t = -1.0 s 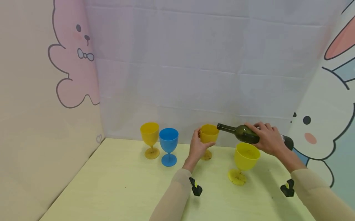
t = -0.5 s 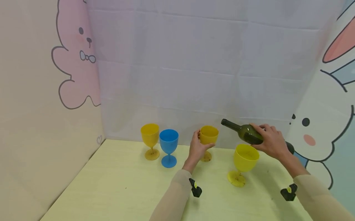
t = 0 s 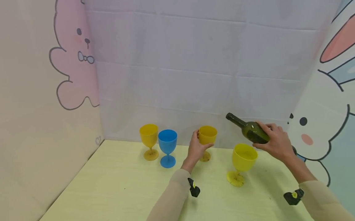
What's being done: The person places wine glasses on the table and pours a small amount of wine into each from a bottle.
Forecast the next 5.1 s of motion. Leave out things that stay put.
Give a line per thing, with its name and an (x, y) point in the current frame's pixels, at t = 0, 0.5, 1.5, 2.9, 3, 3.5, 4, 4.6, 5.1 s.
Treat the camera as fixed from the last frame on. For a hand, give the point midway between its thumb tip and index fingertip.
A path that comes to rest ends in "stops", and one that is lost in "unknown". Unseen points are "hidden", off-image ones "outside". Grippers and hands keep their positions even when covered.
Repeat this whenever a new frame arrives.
dark green wine bottle: (262, 136) (267, 136) (272, 139) (249, 142) (249, 142) (248, 135) (243, 125) (234, 123) (225, 120)
left hand: (205, 136) (205, 132) (201, 136) (177, 139) (175, 139) (170, 139) (167, 140) stops
right hand: (254, 134) (258, 134) (266, 135) (244, 140) (244, 139) (243, 132) (239, 124) (227, 121) (221, 120)

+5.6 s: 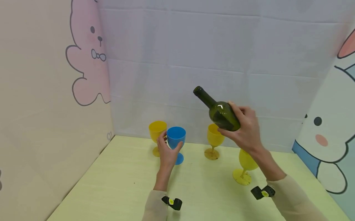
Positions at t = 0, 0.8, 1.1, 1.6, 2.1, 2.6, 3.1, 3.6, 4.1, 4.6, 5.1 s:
dark green wine bottle: (227, 118) (218, 122) (215, 123) (212, 125) (212, 127) (214, 127) (215, 128) stops
right hand: (223, 118) (211, 121) (208, 122) (205, 124) (204, 127) (205, 126) (206, 128) stops

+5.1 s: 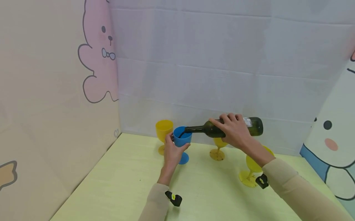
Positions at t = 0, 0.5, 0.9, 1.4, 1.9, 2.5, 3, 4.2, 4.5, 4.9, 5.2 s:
left hand: (180, 138) (180, 138) (180, 138) (180, 138) (180, 138) (180, 138) (180, 138) (180, 138) (179, 137) (173, 134) (163, 131)

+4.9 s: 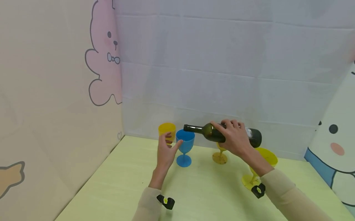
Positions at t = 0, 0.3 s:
left hand: (175, 137) (166, 134)

